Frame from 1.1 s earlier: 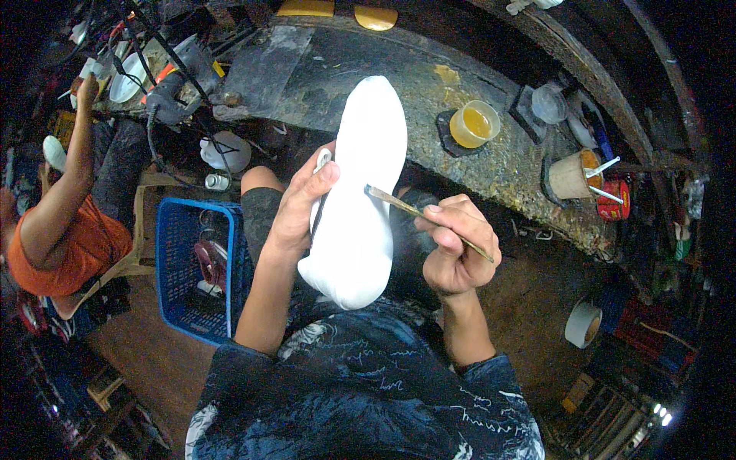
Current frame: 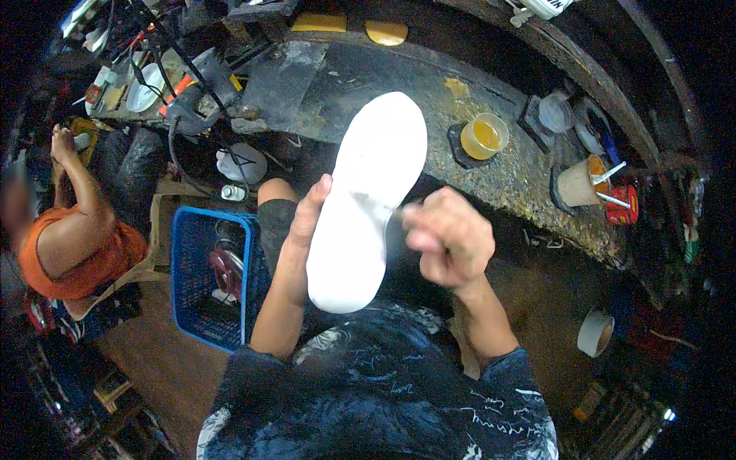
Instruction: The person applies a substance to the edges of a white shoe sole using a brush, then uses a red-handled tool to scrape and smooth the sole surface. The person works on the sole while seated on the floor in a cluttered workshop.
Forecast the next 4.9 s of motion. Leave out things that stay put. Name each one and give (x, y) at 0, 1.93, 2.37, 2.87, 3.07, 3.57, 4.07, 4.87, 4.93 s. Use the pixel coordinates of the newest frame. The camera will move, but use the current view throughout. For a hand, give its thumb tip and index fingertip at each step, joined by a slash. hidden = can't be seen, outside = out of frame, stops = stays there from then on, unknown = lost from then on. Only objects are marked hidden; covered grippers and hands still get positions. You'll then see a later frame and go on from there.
white Nike sneaker: (366, 201) (357, 206) (355, 210) (360, 211) (355, 207) (351, 215) (361, 194) (616, 63) (609, 59)
thin glue brush: (393, 212) (363, 208) (367, 222) (423, 166) (359, 235) (472, 166) (536, 146) (647, 141) (641, 129)
left hand: (318, 178)/(366, 184) (310, 202)/(355, 186) (305, 192)/(356, 190) (315, 184)/(358, 184) (309, 184)/(357, 181) (289, 208)/(345, 201) (295, 188)/(349, 173) (571, 7)/(578, 29) (567, 8)/(569, 28)
right hand: (411, 216)/(415, 207) (390, 209)/(393, 202) (395, 238)/(390, 239) (431, 170)/(434, 166) (373, 251)/(380, 242) (481, 166)/(482, 166) (552, 158)/(545, 144) (614, 94)/(644, 119) (607, 84)/(638, 108)

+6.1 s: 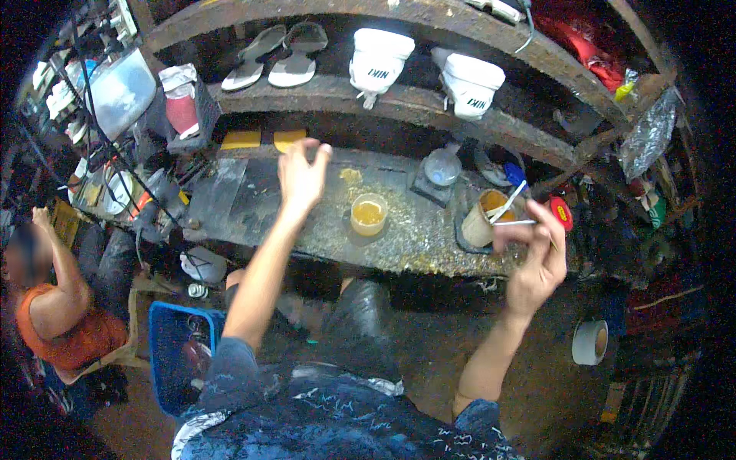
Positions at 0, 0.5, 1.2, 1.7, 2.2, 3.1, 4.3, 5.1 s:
thin glue brush: (517, 235) (543, 305) (445, 270) (457, 270) (533, 231) (586, 197) hidden hidden
round yellow lid: hidden hidden hidden hidden hidden hidden (399, 205) (367, 207)
red can-handled tool with metal tip: (144, 199) (144, 199) (144, 199) (144, 199) (144, 199) (144, 199) (144, 199) (159, 192)
left hand: (327, 149)/(312, 144) (390, 156)/(387, 145) (255, 283)/(256, 276) (303, 292)/(296, 311) (295, 289)/(298, 296) (243, 286)/(249, 286) (267, 301)/(261, 296) (161, 199)/(153, 200)
right hand: (539, 225)/(530, 204) (558, 314)/(547, 301) (473, 262)/(453, 261) (476, 276)/(466, 270) (495, 200)/(503, 209) (577, 199)/(584, 203) (416, 206)/(415, 201) (436, 204)/(437, 192)

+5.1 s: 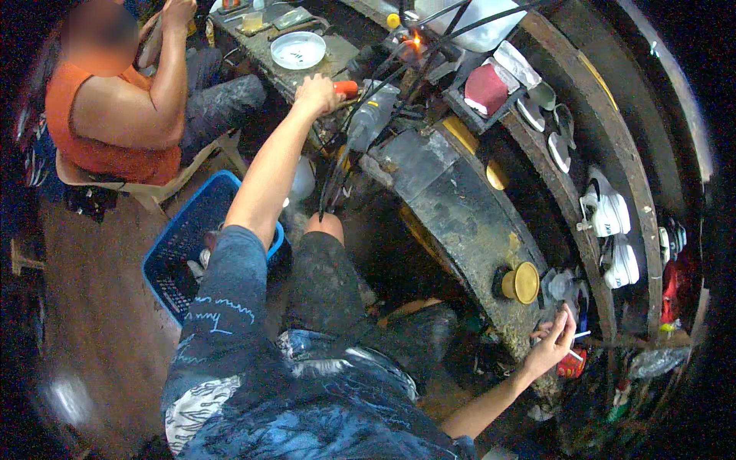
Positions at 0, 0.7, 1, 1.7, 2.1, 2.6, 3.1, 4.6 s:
red can-handled tool with metal tip: (340, 90) (237, 114) (129, 159) (569, 324) (514, 309) (563, 327) (474, 317) (423, 310)
left hand: (338, 97)/(325, 89) (236, 120)/(236, 129) (137, 182)/(128, 158) (317, 158)/(328, 156) (280, 156)/(288, 160) (425, 198)/(432, 182) (488, 259)/(497, 255) (433, 235)/(451, 238)
right hand: (563, 314)/(563, 305) (520, 299)/(521, 288) (404, 385)/(367, 222) (601, 361)/(584, 294) (534, 315)/(522, 274) (546, 337)/(583, 304) (455, 328)/(492, 288) (406, 320)/(442, 285)

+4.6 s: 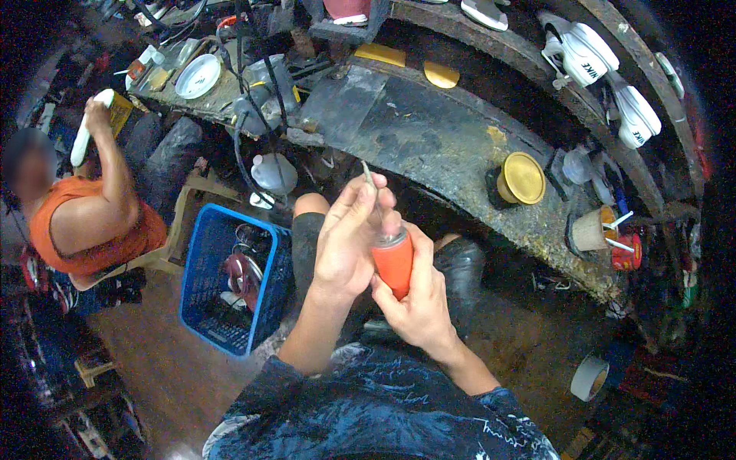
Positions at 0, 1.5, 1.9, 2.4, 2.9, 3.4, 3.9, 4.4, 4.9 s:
white Nike sneaker: (634, 113) (634, 113) (614, 101) (626, 114) (624, 123) stops
red can-handled tool with metal tip: (393, 260) (410, 253) (380, 259) (379, 256) (378, 252) (379, 253) (384, 256) (388, 256) (412, 241)
left hand: (351, 177)/(381, 168) (387, 119)/(421, 144) (607, 115)/(583, 103) (627, 112)/(594, 102) (617, 163)/(587, 128) (561, 99)/(593, 67) (569, 145)/(574, 115) (531, 160)/(540, 133) (267, 187)/(272, 211)
right hand: (378, 277)/(403, 223) (388, 271)/(423, 221) (364, 269)/(386, 228) (352, 270)/(370, 239) (369, 271)/(388, 235) (367, 273)/(386, 237) (375, 275)/(393, 237) (378, 275)/(396, 238) (399, 255)/(421, 222)

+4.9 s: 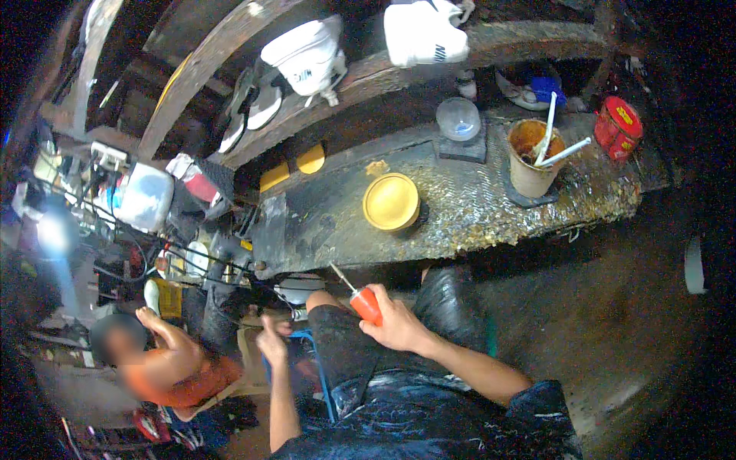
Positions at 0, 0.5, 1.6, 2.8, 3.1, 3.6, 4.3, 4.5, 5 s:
red can-handled tool with metal tip: (367, 306) (364, 309) (415, 321) (359, 314) (356, 306) (356, 300) (363, 317) (364, 321) (367, 334)
grey and white shoe sole: (236, 113) (236, 113) (235, 176) (306, 346) (316, 352) stops
left hand: (263, 317)/(284, 327) (338, 363)/(350, 369) (221, 216)/(231, 195) (277, 334)/(307, 312) (295, 335)/(319, 319) stops
right hand: (360, 323)/(368, 285) (357, 326)/(362, 291) (403, 345)/(402, 297) (348, 333)/(354, 306) (345, 321)/(360, 297) (347, 315)/(359, 292) (354, 331)/(365, 309) (355, 336)/(366, 313) (356, 349)/(368, 326)

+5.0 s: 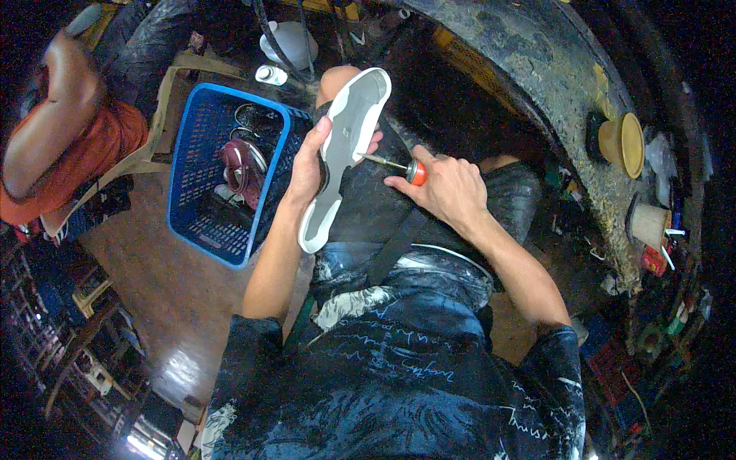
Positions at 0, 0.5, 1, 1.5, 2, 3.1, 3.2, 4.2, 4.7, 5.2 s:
red can-handled tool with metal tip: (417, 172) (424, 155) (416, 174) (435, 168) (425, 168) (422, 174) (419, 178) (420, 178) (421, 172) (428, 167)
grey and white shoe sole: (344, 158) (344, 158) (344, 156) (336, 141) (351, 145) (348, 150) (349, 149) stops
left hand: (323, 114)/(362, 109) (324, 114)/(362, 109) (319, 113)/(361, 108) (287, 100)/(354, 82) (307, 106)/(363, 83) (299, 108)/(370, 86) (301, 107)/(372, 87) (307, 104)/(372, 85) (307, 102)/(374, 86) (313, 102)/(377, 87)
right hand: (392, 183)/(420, 161) (396, 165)/(427, 148) (389, 183)/(417, 167) (398, 173)/(435, 163) (392, 173)/(426, 156) (394, 185)/(418, 164) (394, 189)/(417, 167) (401, 190)/(420, 167) (407, 180)/(420, 158) (416, 174)/(428, 153)

